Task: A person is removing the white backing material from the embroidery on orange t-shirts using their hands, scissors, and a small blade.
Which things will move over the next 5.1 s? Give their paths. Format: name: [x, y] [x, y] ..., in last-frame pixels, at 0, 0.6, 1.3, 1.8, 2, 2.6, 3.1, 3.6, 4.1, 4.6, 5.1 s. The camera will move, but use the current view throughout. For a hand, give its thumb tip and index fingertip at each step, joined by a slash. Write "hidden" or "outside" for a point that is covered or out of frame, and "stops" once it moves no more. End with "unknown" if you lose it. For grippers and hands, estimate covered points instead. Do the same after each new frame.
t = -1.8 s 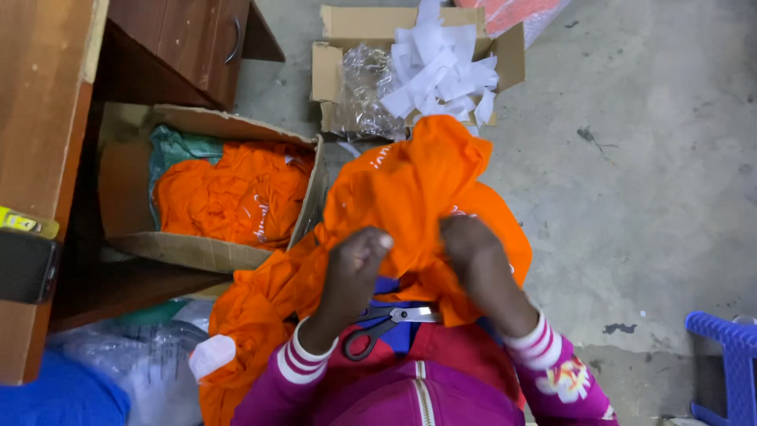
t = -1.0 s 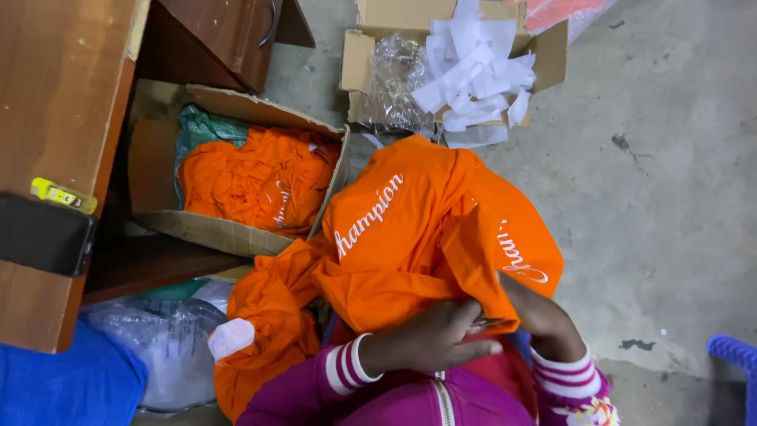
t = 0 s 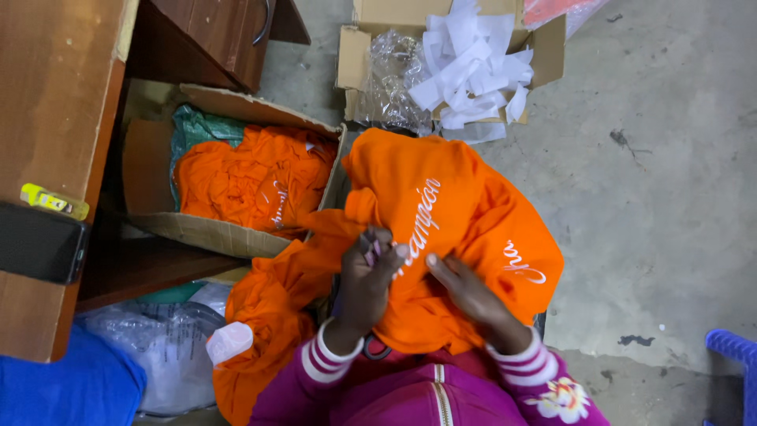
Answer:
orange embroidered t-shirt: [420, 237] [431, 228] [413, 228] [419, 229] [418, 225] [419, 229] [420, 229] [420, 229] [420, 227] [417, 237] [441, 220]
small thread snips: [376, 246] [401, 325] [416, 294] [420, 275] [425, 286] [427, 282] [426, 278] [425, 276] [418, 272] [384, 264] [362, 227]
left hand: [407, 249]/[388, 262] [420, 303]/[400, 314] [403, 304]/[406, 303] [423, 301]/[418, 270] [425, 303]/[418, 274] [433, 301]/[423, 271] [424, 300]/[421, 274] [423, 298]/[422, 272] [424, 292]/[417, 266] [401, 275]/[391, 250] [369, 262]/[381, 250]
right hand: [425, 262]/[420, 259] [502, 264]/[501, 293] [431, 250]/[418, 238] [463, 282]/[460, 264] [467, 266]/[457, 257] [463, 286]/[463, 269] [467, 269]/[456, 255] [469, 272]/[461, 262] [469, 272]/[460, 261] [439, 304]/[431, 270] [496, 210]/[489, 214]

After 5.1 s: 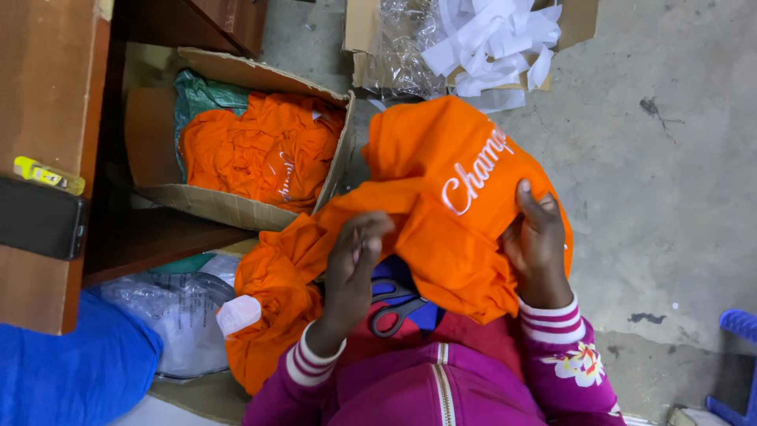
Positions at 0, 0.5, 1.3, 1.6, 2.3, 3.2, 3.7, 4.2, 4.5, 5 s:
orange embroidered t-shirt: [455, 201] [429, 210] [440, 209] [431, 204] [441, 194] [412, 201] [417, 215] [464, 254] [457, 248] [452, 251]
small thread snips: [370, 208] [349, 171] [382, 161] [396, 184] [428, 236] [436, 306] [394, 246] [300, 304] [344, 232] [349, 220]
white embroidery backing sheet: hidden hidden hidden [453, 263] [458, 263] [468, 202] [481, 214] [475, 188] [466, 170] [469, 177]
left hand: [377, 246]/[390, 232] [366, 170]/[374, 173] [407, 188]/[418, 174] [490, 321]/[511, 318] [425, 242]/[436, 211] [439, 300]/[449, 283] [405, 248]/[421, 273] [368, 266]/[351, 272] [372, 241]/[364, 232] [386, 224]/[371, 233]
right hand: [515, 191]/[507, 195] [434, 253]/[444, 224] [505, 231]/[483, 223] [482, 230]/[466, 212] [497, 218]/[459, 194] [492, 228]/[469, 224] [513, 239]/[481, 221] [551, 203]/[562, 163] [488, 202]/[509, 160] [494, 233]/[548, 223]

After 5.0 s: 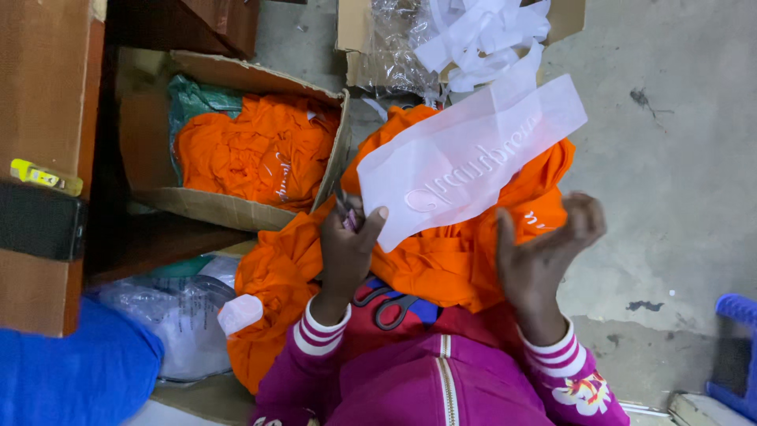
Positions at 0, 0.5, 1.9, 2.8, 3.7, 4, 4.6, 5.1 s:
orange embroidered t-shirt: [450, 237] [421, 208] [409, 199] [397, 187] [422, 174] [435, 178] [423, 179] [435, 179]
black-handled scissors: [394, 304] [394, 304] [389, 296] [410, 257] [403, 251] [390, 260] [402, 286] [412, 284]
small thread snips: [347, 211] [449, 314] [426, 321] stops
white embroidery backing sheet: [464, 163] [494, 140] [496, 142] [489, 164] [499, 187] [500, 207] [518, 159] [542, 177]
left hand: [383, 213]/[369, 222] [447, 326]/[447, 318] [382, 352]/[365, 331] [410, 306]/[407, 294] [381, 293]/[374, 278] [345, 288]/[345, 273] [390, 330]/[381, 322] [401, 336]/[394, 321]
right hand: [491, 216]/[543, 204] [473, 188]/[485, 214] [478, 197]/[463, 189] [458, 224]/[440, 216] [495, 243]/[479, 234] [491, 239]/[481, 226] [493, 204]/[491, 178] [498, 236]/[498, 210]

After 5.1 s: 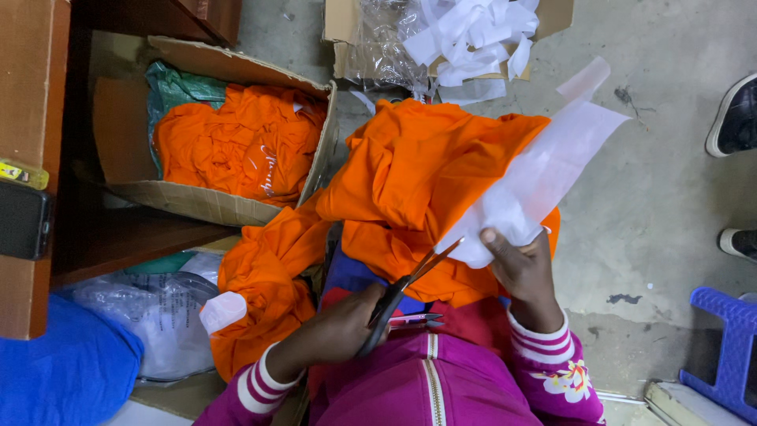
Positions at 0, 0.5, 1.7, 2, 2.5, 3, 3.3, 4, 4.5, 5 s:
black-handled scissors: [402, 284] [417, 277] [431, 265] [428, 260] [404, 245] [408, 277] [418, 276] [418, 277] [421, 272] [420, 265]
white embroidery backing sheet: [532, 178] [549, 184] [546, 202] [516, 202] [519, 227] [515, 228] [517, 231] [515, 238] [500, 233] [480, 232]
left hand: [390, 335]/[383, 321] [405, 322]/[394, 313] [419, 312]/[405, 281] [424, 313]/[414, 262] [365, 289]/[361, 282] [392, 320]/[386, 309] [394, 326]/[393, 298] [393, 328]/[390, 296] [398, 319]/[389, 309] [410, 310]/[399, 284]
right hand: [488, 236]/[489, 210] [491, 249]/[490, 223] [471, 275]/[465, 247] [454, 274]/[448, 254] [523, 253]/[514, 221] [525, 228]/[511, 203] [520, 242]/[510, 215] [513, 246]/[505, 229] [497, 247]/[488, 245] [478, 257]/[474, 245]

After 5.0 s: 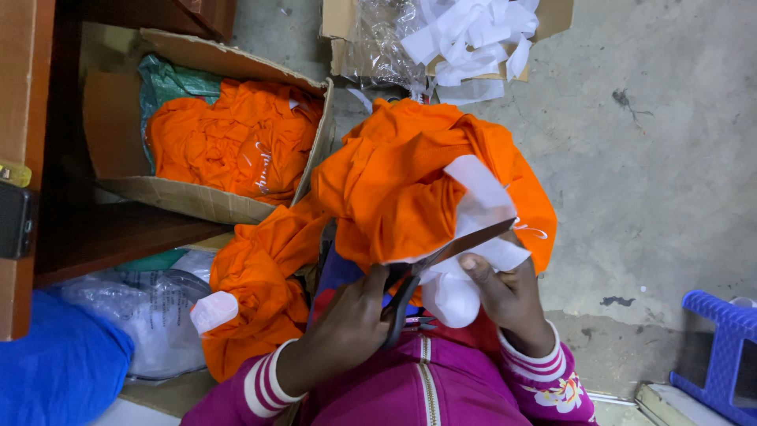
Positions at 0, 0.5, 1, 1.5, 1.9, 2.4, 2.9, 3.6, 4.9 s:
orange embroidered t-shirt: [408, 183] [407, 179] [421, 181] [434, 186] [436, 170] [476, 128] [453, 163] [439, 170] [412, 134]
black-handled scissors: [414, 269] [406, 251] [351, 272] [390, 171] [398, 136] [274, 105] [416, 186] [448, 262] [417, 199]
white embroidery backing sheet: [475, 237] [458, 246] [483, 258] [416, 294] [428, 259] [451, 171] [438, 237] [425, 224] [444, 190]
left hand: [403, 314]/[392, 287] [381, 299]/[370, 292] [322, 302]/[318, 283] [402, 235]/[382, 204] [429, 161]/[410, 141] [378, 175]/[369, 147] [405, 237]/[400, 211] [391, 281]/[405, 242] [379, 248]/[372, 215]
right hand: [473, 262]/[468, 250] [460, 243]/[461, 232] [536, 219]/[467, 266] [410, 268]/[430, 276] [442, 237]/[448, 250] [418, 205]/[397, 209] [370, 271]/[379, 271] [415, 243]/[410, 248] [477, 136]/[468, 143]

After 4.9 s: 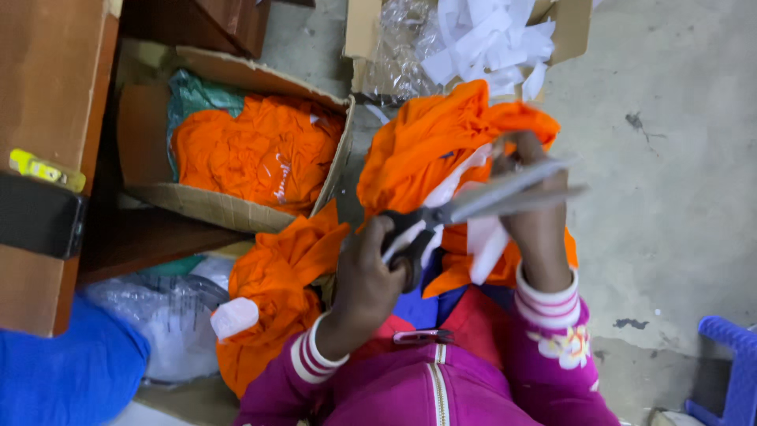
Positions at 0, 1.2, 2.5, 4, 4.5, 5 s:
orange embroidered t-shirt: [438, 154] [445, 167] [448, 169] [447, 177] [449, 171] [442, 180]
black-handled scissors: [440, 215] [412, 176] [405, 272] [416, 284] [403, 275] [401, 300]
white embroidery backing sheet: [467, 207] [439, 246] [489, 257] [481, 263] [471, 264] [462, 270]
left hand: [403, 262]/[397, 230] [416, 225]/[390, 213] [410, 320]/[398, 305] [379, 320]/[382, 300] [357, 313]/[361, 303] [378, 348]/[364, 343]
right hand: [500, 156]/[491, 164] [438, 246]/[434, 257] [470, 261]/[493, 303] [452, 297]/[445, 291] [463, 289]/[461, 288] [438, 303]/[460, 319]

